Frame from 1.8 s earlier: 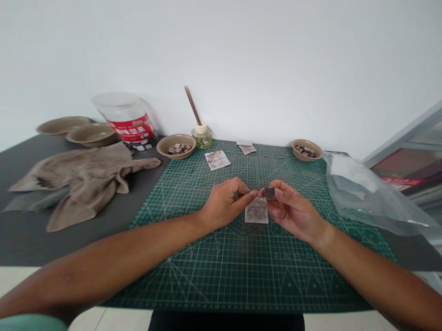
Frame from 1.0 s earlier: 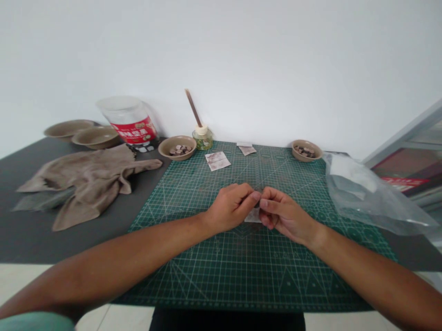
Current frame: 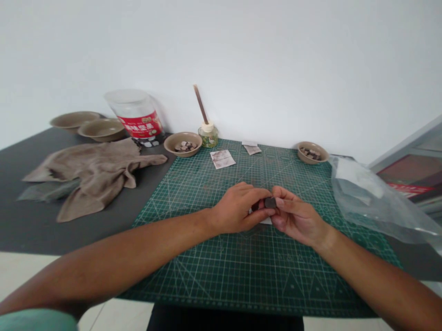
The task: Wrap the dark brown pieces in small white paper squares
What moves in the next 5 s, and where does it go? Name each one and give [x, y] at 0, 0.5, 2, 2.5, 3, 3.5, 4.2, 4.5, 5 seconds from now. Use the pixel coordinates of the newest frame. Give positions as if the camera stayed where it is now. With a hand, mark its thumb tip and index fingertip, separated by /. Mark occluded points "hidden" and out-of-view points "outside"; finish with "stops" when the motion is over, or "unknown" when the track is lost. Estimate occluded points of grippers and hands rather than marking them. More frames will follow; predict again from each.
left hand: [275, 215]/[271, 201] [274, 210]/[269, 202] [273, 211]/[271, 196] [270, 214]/[264, 208] [264, 207]/[264, 210] [266, 205]/[271, 194] stops

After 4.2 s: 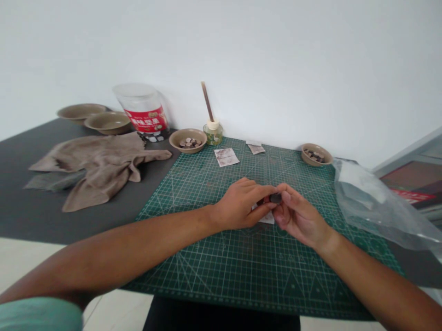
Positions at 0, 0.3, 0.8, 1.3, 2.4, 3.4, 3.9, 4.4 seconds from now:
small dark brown piece: [275, 198] [275, 197] [275, 196] [273, 200] [267, 207] [262, 212] [259, 214] [258, 212]
left hand: [274, 207]/[278, 194] [274, 204]/[276, 193] [274, 204]/[274, 193] [275, 210]/[275, 197] [251, 209]/[261, 197] [254, 220]/[255, 200] stops
right hand: [283, 193]/[279, 199] [282, 198]/[280, 198] [284, 195]/[280, 198] [281, 201]/[279, 202] [268, 213]/[266, 209] [264, 217]/[263, 220] [264, 218]/[263, 225] [265, 218]/[266, 224]

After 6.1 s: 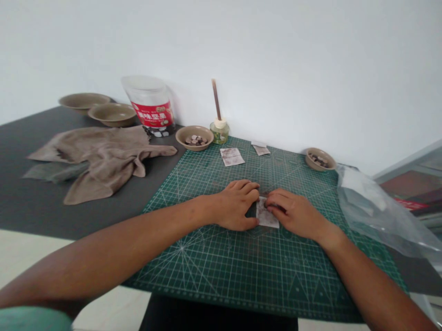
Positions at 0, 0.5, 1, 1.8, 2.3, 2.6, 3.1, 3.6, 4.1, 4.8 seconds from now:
small dark brown piece: [266, 204] [271, 206] [267, 218] [266, 205] [273, 203] [269, 199] [270, 212] [261, 210] [270, 198] [263, 204]
right hand: [272, 210]/[268, 212] [274, 213]/[271, 216] [273, 218]/[270, 223] [273, 208]/[269, 210] [277, 211]/[274, 214] [275, 206]/[272, 207] [273, 214]/[269, 218] [271, 210]/[265, 213] [275, 206]/[272, 207] [271, 209]/[266, 211]

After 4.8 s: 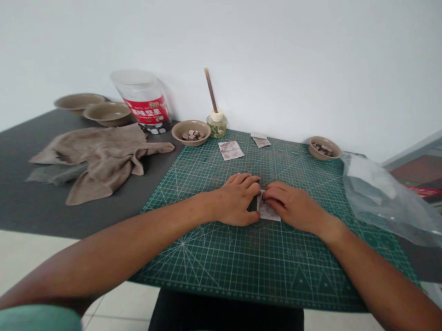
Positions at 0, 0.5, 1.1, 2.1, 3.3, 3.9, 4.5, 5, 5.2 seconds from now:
small dark brown piece: [264, 198] [270, 199] [262, 208] [275, 201] [267, 215] [272, 196] [272, 215] [263, 208] [274, 199]
right hand: [272, 203]/[267, 205] [275, 206]/[271, 209] [271, 210]/[266, 213] [276, 205]/[275, 208] [272, 214]/[270, 218] [278, 202]/[276, 205] [276, 217]/[274, 220] [272, 213]/[270, 217] [276, 203]/[274, 208]

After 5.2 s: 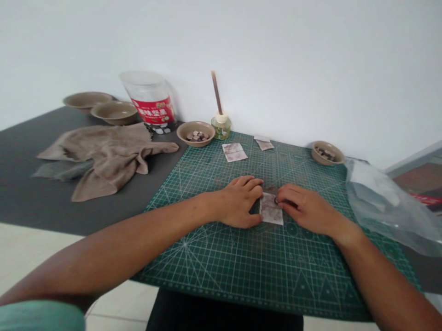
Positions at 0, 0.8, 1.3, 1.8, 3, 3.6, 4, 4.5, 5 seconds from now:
small dark brown piece: [276, 200] [272, 208] [264, 208] [273, 196] [276, 204] [266, 206] [268, 203] [277, 203] [270, 205]

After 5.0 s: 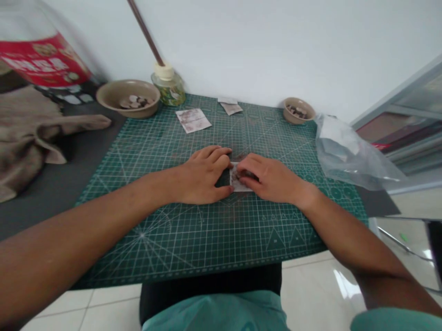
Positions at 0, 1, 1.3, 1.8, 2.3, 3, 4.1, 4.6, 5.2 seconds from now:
right hand: [244, 177]/[240, 175] [247, 175]/[241, 176] [243, 182]/[237, 184] [247, 174]/[243, 175] [247, 179]/[244, 182] [248, 177]/[245, 180] [245, 181]/[242, 183] [242, 183]/[239, 186] [240, 173]/[237, 176]

